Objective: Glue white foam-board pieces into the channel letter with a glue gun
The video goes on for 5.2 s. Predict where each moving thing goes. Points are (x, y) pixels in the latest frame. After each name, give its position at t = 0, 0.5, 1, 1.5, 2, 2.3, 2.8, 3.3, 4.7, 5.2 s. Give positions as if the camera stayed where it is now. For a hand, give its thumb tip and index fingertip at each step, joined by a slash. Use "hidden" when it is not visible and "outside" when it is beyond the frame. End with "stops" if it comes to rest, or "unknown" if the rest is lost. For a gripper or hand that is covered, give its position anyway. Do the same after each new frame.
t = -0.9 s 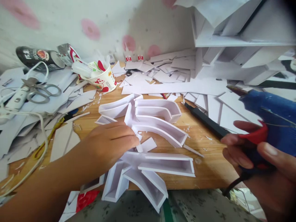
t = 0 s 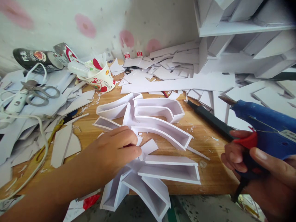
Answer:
blue hot glue gun: (268, 131) (263, 127) (268, 131) (294, 158) outside hidden outside outside hidden hidden
small white foam-board strip: (139, 142) (140, 140) (139, 146) (138, 153) (134, 164) (134, 186) (131, 203) (135, 192) (137, 155) (138, 150)
right hand: (247, 148)/(239, 136) (246, 145)/(236, 133) (247, 149)/(238, 138) (266, 180)/(244, 160) outside outside outside unknown

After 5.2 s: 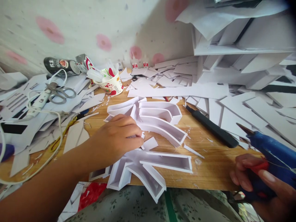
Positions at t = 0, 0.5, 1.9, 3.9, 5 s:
blue hot glue gun: hidden (259, 184) (265, 178) hidden (263, 173)
small white foam-board strip: (142, 138) (143, 133) (138, 149) hidden hidden
left hand: (136, 139)/(140, 148) (129, 129)/(127, 130) (133, 140)/(138, 145) (136, 148)/(142, 149) (137, 144)/(145, 151)

